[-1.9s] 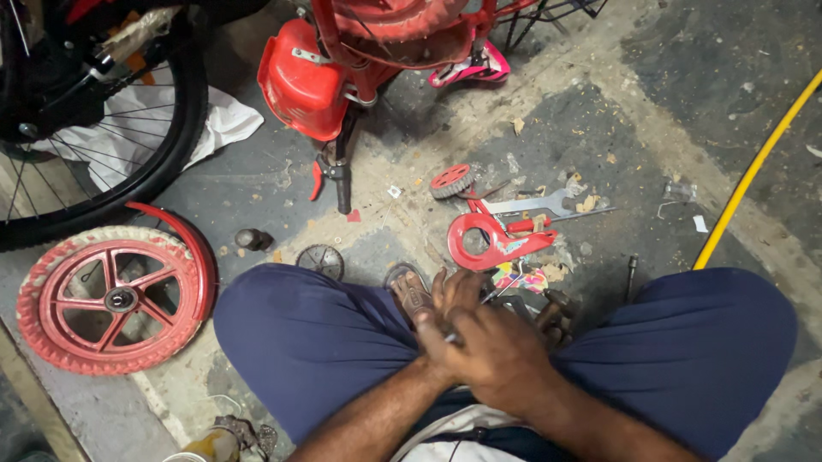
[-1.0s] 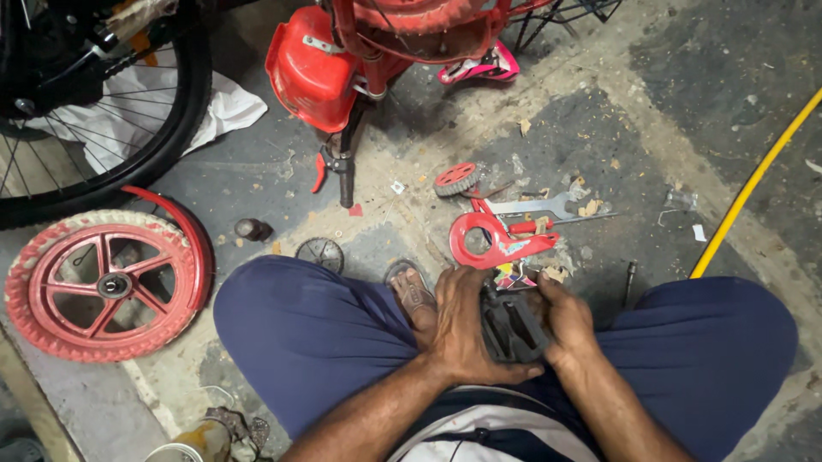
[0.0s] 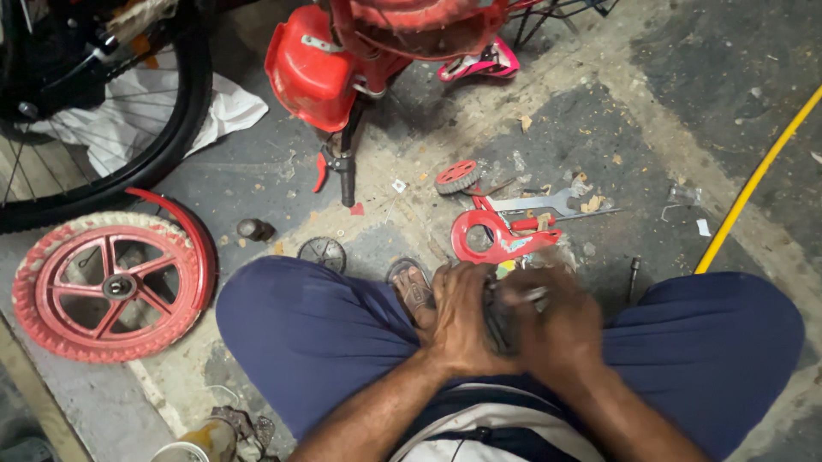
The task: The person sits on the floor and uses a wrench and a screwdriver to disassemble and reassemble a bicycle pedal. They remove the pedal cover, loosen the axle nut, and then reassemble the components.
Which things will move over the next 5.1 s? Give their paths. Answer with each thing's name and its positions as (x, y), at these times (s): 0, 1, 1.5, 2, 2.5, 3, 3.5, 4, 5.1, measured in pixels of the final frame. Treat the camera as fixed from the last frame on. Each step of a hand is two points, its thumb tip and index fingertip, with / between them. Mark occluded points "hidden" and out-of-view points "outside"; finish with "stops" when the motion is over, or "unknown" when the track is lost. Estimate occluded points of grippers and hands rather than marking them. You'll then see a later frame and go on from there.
black bicycle pedal with orange reflector: (501, 321) (518, 296) (515, 300) (510, 306) (525, 300) (508, 277) (506, 266) (503, 269) (503, 281)
small silver open-ended wrench: (529, 295) (559, 342) hidden hidden hidden (534, 295) hidden hidden (525, 304)
dark metal crank with chainring: hidden hidden hidden hidden (465, 272) (471, 287) stops
left hand: (517, 357)/(483, 271) (492, 307)/(483, 254) (477, 284)/(480, 257) (475, 287)/(479, 261) (465, 268)/(466, 249) (466, 261)/(475, 252) (473, 274)/(469, 259) (471, 277)/(473, 258) (470, 269)/(476, 253)
right hand: (515, 293)/(533, 249) (519, 291)/(513, 282) (516, 298)/(506, 291) (512, 304)/(503, 295) (536, 293)/(528, 276) (504, 291)/(515, 263) (507, 298)/(500, 267) (515, 298)/(501, 267) (504, 292)/(507, 265)

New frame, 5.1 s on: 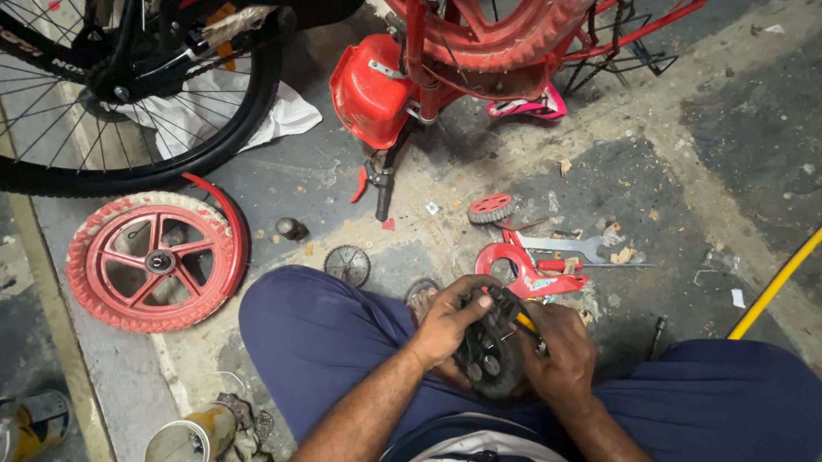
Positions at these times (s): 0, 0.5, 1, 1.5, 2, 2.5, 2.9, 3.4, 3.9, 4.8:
black bicycle pedal with orange reflector: (521, 318) (522, 322) (521, 321) (530, 312) (523, 310) (496, 287) (485, 287) stops
small silver open-ended wrench: (541, 345) (540, 348) (540, 347) (555, 336) (553, 327) hidden hidden hidden (502, 289) (498, 289)
dark metal crank with chainring: (484, 321) (484, 322) (484, 324) (480, 324) (475, 295) (458, 278) (455, 282) (452, 284) hidden hidden
left hand: (490, 300)/(498, 286) (490, 303)/(493, 290) (492, 303)/(497, 287) (478, 308)/(487, 274) (484, 296)/(485, 281) (470, 279)/(477, 268) (471, 290)/(477, 274) (467, 293)/(470, 276) (466, 291)/(477, 272) (456, 283)/(463, 279)
right hand: (520, 330)/(528, 303) (516, 333)/(526, 307) (514, 328)/(526, 305) (518, 321)/(537, 297) (521, 326)/(528, 297) (487, 291)/(491, 271) (477, 293)/(482, 274) stops

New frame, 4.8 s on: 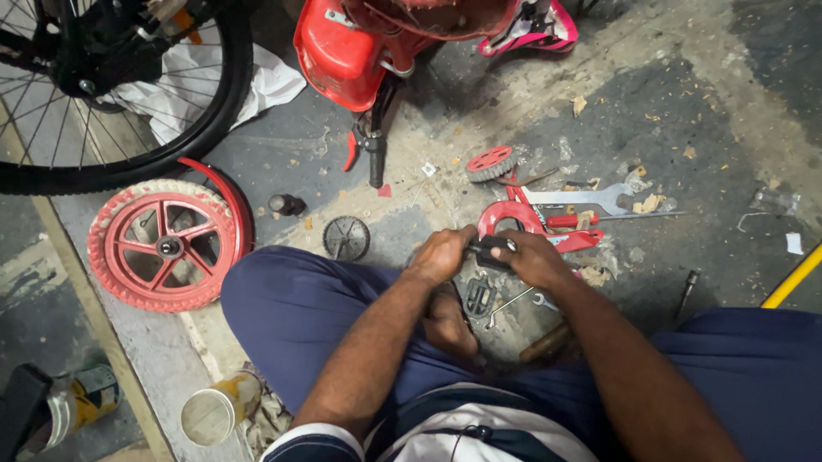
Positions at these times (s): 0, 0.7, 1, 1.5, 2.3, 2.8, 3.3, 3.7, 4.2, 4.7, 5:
left hand: (467, 245)/(475, 240) (466, 248)/(479, 236) (470, 255)/(481, 241) (468, 251)/(481, 243) (473, 253)/(482, 241) (472, 252)/(481, 244) (467, 253)/(482, 245) (469, 256)/(482, 251) (471, 254)/(481, 247) (479, 245)/(474, 212) (501, 238)/(466, 220)
right hand: (487, 251)/(492, 234) (485, 252)/(487, 249) (488, 253)/(488, 250) (490, 253)/(490, 252) (491, 253)/(493, 240) (490, 254)/(490, 246) (489, 254)/(488, 248) (489, 253)/(486, 247) (488, 252)/(487, 249) (493, 247)/(492, 242) (491, 242)/(495, 240)

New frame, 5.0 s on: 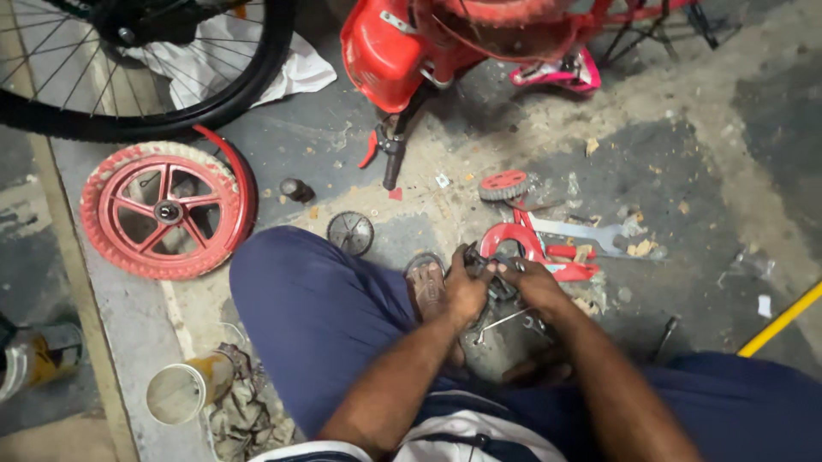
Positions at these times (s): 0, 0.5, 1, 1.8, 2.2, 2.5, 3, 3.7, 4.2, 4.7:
black bicycle pedal with orange reflector: (498, 277) (505, 271) (466, 313) (463, 306) (461, 303) (470, 321) (513, 311) (440, 281) (417, 296) (413, 324)
small silver open-ended wrench: (520, 266) (586, 248) (556, 300) (526, 292) (513, 288) (537, 278) (558, 271) (516, 280) (544, 284) (501, 296)
dark metal crank with chainring: (471, 261) (476, 244) (445, 262) (470, 265) (452, 257) (463, 284) (494, 261) (476, 299) (445, 307) (455, 318)
left hand: (497, 259)/(465, 237) (522, 268)/(498, 228) (477, 313)/(471, 266) (485, 310)/(490, 276) (481, 298)/(469, 263) (485, 308)/(483, 274) (474, 337)/(480, 257) (429, 305)/(471, 244) (411, 314)/(443, 263) (402, 359)/(446, 258)
right hand: (487, 261)/(489, 260) (580, 236)/(583, 238) (558, 318)/(552, 283) (491, 323)/(498, 316) (542, 305)/(538, 286) (514, 290)/(530, 263) (536, 266)/(537, 252) (489, 287)/(490, 281) (541, 278)/(530, 269) (516, 313)/(513, 292)

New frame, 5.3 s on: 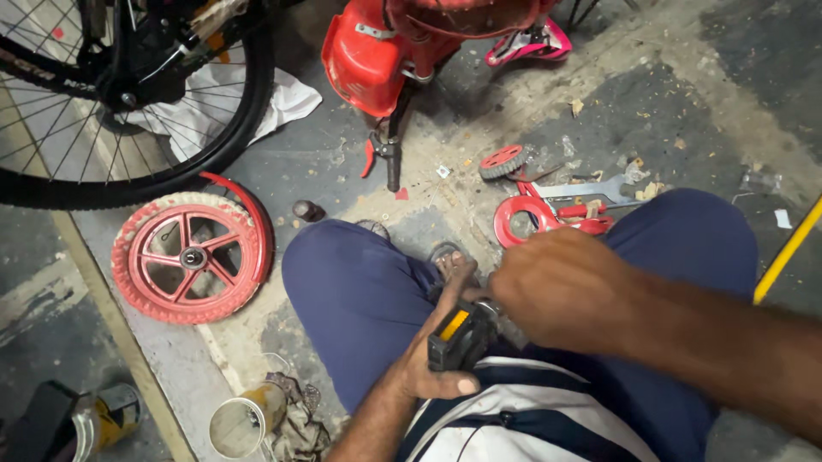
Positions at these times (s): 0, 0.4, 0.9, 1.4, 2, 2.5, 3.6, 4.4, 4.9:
black bicycle pedal with orange reflector: (461, 336) (456, 331) (438, 313) (416, 289) (434, 309) (461, 332) (532, 344) (515, 333) (529, 340)
small silver open-ended wrench: (493, 305) (485, 303) (476, 300) (455, 281) (520, 258) (482, 283) hidden (540, 292) (579, 300)
left hand: (474, 387)/(466, 267) (457, 379)/(456, 263) (445, 344)/(443, 254) (412, 302)/(417, 229) (451, 362)/(431, 247) (512, 387)/(432, 270) (568, 383)/(523, 276) (553, 375)/(485, 267) (564, 390)/(503, 267)
right hand: (512, 303)/(513, 297) (516, 316)/(507, 298) (511, 320)/(497, 313) (457, 310)/(458, 273) (532, 277)/(532, 253) (487, 314)/(482, 292) (551, 308)/(558, 304) (553, 299)/(557, 289) (587, 314)/(575, 291)

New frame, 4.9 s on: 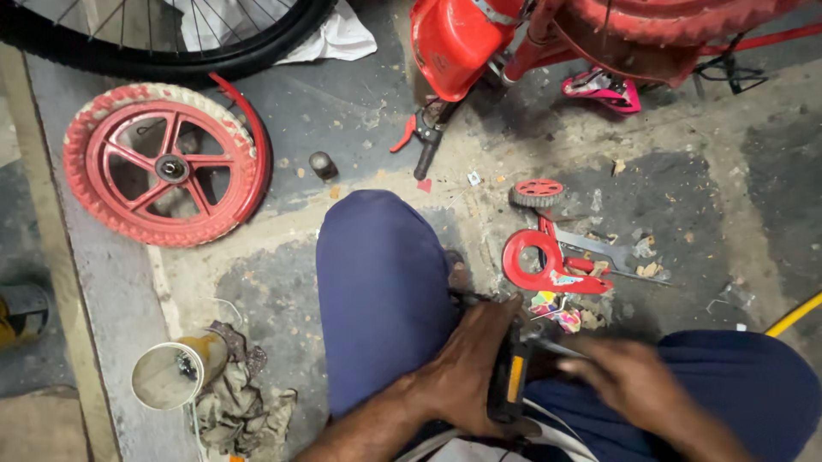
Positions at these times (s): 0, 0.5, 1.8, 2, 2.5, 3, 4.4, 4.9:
black bicycle pedal with orange reflector: (511, 379) (504, 384) (445, 335) (441, 317) (457, 264) (492, 230) (549, 256) (533, 266)
small silver open-ended wrench: (557, 349) (550, 344) (474, 322) (467, 308) (532, 293) (560, 275) (600, 300) (604, 293)
dark metal crank with chainring: hidden hidden hidden hidden (510, 297) (552, 275) (574, 326) (573, 269)
left hand: (527, 435)/(512, 300) (513, 441)/(513, 311) (469, 382)/(450, 261) (464, 366)/(440, 244) (430, 272)/(493, 194) (496, 255)/(504, 187) (564, 282)/(560, 254) (562, 267)/(553, 250)
right hand: (561, 365)/(556, 339) (618, 376)/(586, 341) (472, 338)/(470, 331) (458, 322)/(460, 323) (547, 302)/(532, 268) (575, 261)/(539, 242) (584, 296)/(570, 290) (601, 287)/(578, 276)

